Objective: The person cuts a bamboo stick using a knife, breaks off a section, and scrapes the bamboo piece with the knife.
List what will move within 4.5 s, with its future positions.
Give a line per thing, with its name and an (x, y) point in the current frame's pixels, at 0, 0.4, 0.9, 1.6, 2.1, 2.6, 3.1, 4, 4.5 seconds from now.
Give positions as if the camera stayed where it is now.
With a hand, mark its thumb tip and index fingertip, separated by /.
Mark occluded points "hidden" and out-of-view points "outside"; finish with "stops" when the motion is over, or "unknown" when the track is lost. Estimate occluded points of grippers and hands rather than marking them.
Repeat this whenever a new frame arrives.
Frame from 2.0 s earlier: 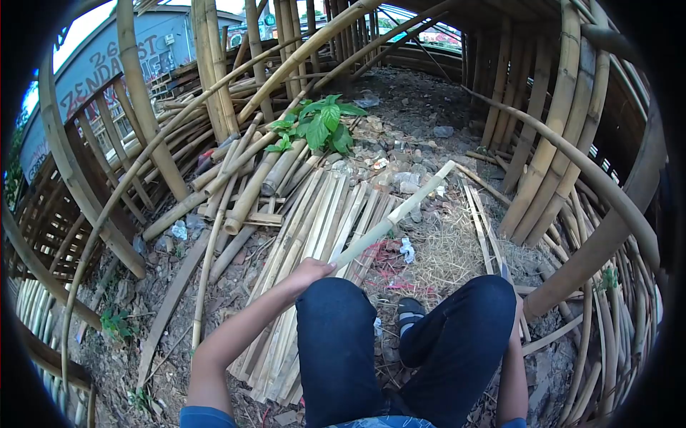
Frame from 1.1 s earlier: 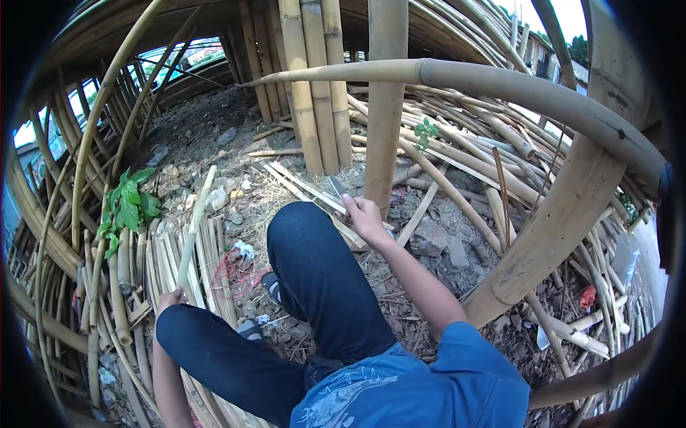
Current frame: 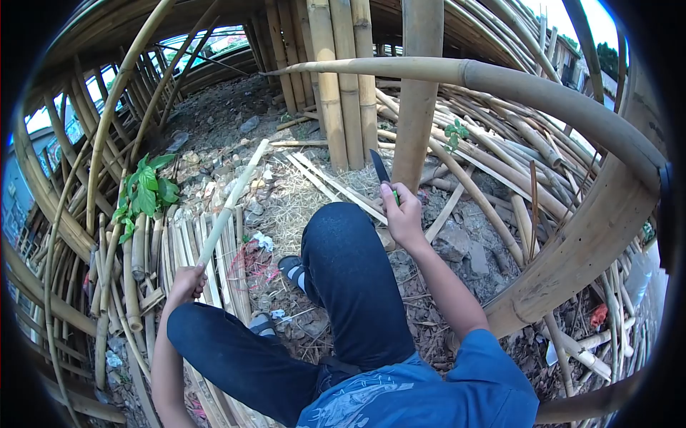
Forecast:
pale green bamboo strip: (226, 211) (225, 207) (233, 198) (240, 203) (242, 208) (240, 210) (252, 226) (264, 227) (257, 216)
small knife with green handle: (386, 182) (384, 182) (383, 198) (418, 197) (454, 196) hidden hidden hidden (522, 276)
left hand: (201, 262)/(203, 278) (197, 258)/(197, 277) (198, 253)/(198, 271) (202, 259)/(201, 277) (202, 264)/(201, 281) (199, 266)/(199, 282) (203, 275)/(203, 291) (209, 276)/(205, 294) (209, 266)/(208, 283)
right hand: (383, 186)/(380, 190) (383, 189)/(378, 197) (383, 201)/(376, 216) unknown

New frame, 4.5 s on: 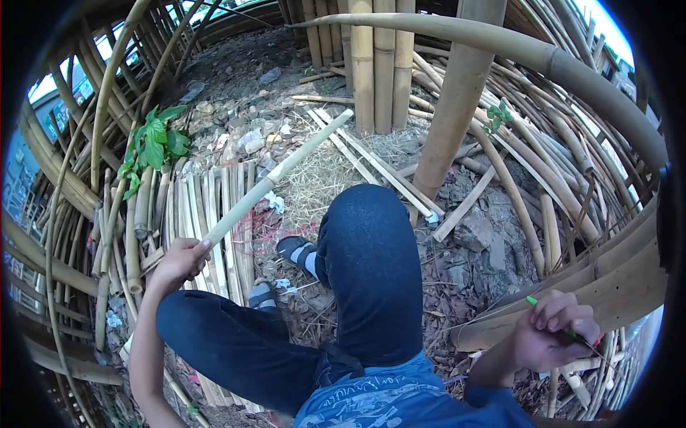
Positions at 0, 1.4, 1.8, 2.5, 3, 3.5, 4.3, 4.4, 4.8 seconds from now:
pale green bamboo strip: (267, 183) (290, 197) stops
small knife with green handle: (568, 333) (288, 216) (284, 218) (281, 231) (284, 222) (283, 224) (280, 224) stops
left hand: (208, 240)/(206, 260) (263, 252)/(263, 261) (260, 248)/(259, 259) (261, 252)/(261, 262) (261, 250)/(263, 260) (262, 250)/(264, 259) (262, 251)/(261, 261) (261, 250)/(260, 260) (260, 249)/(257, 256)
right hand: (582, 362)/(575, 322) (284, 218)/(291, 227) (280, 220)/(285, 229) (283, 223)/(290, 233) (282, 222)/(290, 232) (282, 223)/(289, 232) (279, 222)/(286, 230) stops

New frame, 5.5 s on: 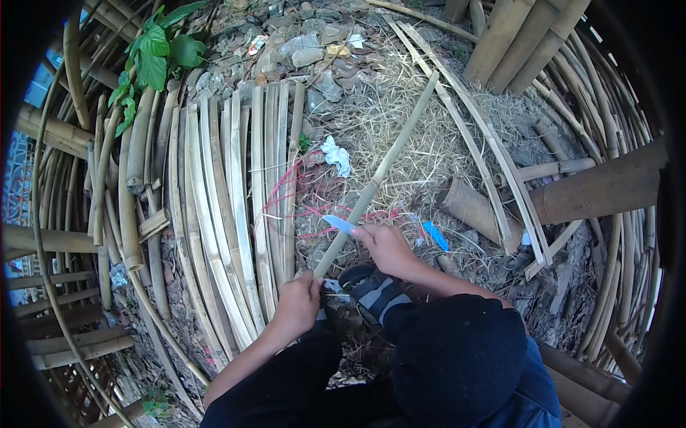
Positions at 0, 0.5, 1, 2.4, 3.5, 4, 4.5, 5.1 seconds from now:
pale green bamboo strip: (373, 185) (375, 187) (374, 187) (336, 167) (331, 200) (342, 130) (343, 121) (340, 126)
small knife with green handle: (354, 230) (358, 239) (353, 250) (418, 241) (403, 183) (335, 239) (319, 230) (321, 224)
left hand: (320, 279)/(314, 288) (323, 280)/(324, 292) (323, 278)/(327, 292) (292, 271)/(294, 286) (294, 277)/(296, 287) (299, 247)/(309, 259) (293, 260)/(304, 273) (287, 267)/(302, 283)
right hand: (351, 242)/(358, 248) (361, 234)/(369, 246) (359, 245)/(369, 254) (417, 248)/(413, 247) (408, 187)/(411, 184) (336, 246)/(342, 230) (320, 245)/(330, 232) (322, 237)/(336, 228)

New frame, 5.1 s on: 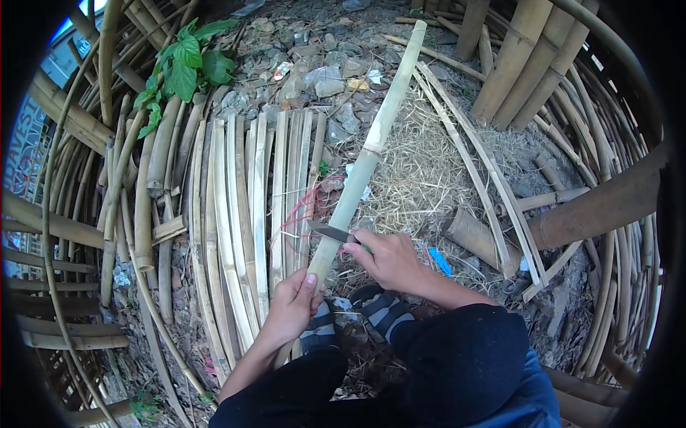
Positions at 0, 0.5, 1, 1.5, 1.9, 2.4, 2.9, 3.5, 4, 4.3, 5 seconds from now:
pale green bamboo strip: (369, 155) (354, 157) (354, 171) (350, 170) (348, 171) (347, 171) (338, 218) (351, 207) (359, 211) stops
small knife with green handle: (347, 238) (369, 234) (476, 231) (472, 239) (469, 260) (461, 244) (446, 244) (373, 260) (376, 263) stops
left hand: (313, 273)/(325, 289) (305, 271)/(316, 285) (307, 274)/(315, 287) (305, 273)/(313, 288) (303, 274)/(311, 287) (302, 275)/(311, 286) (295, 296)/(295, 309) (298, 301)/(303, 316) (303, 305)/(310, 320) stops
right hand: (348, 248)/(359, 242) (364, 242)/(381, 234) (477, 229)/(464, 235) (474, 238)/(461, 248) (470, 258)/(458, 269) (460, 251)/(453, 261) (445, 252)/(444, 264) (378, 266)/(376, 257) (381, 268)/(374, 252) stops

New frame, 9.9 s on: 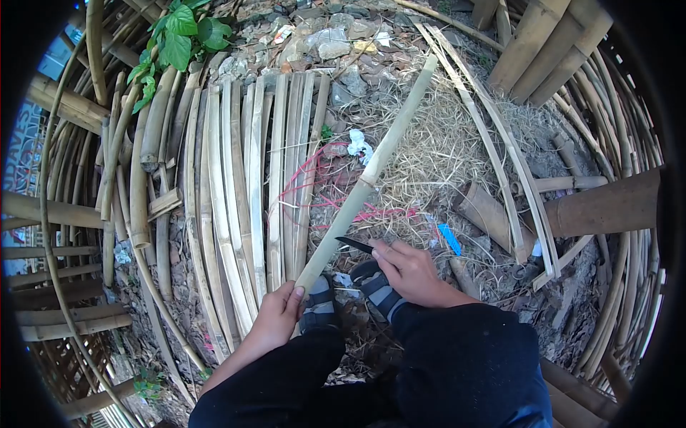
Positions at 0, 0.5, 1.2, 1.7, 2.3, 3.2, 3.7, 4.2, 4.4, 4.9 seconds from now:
pale green bamboo strip: (364, 184) (363, 184) (364, 185) (363, 184) (364, 184) (365, 181) (361, 178) (358, 173) (363, 173) (354, 167)

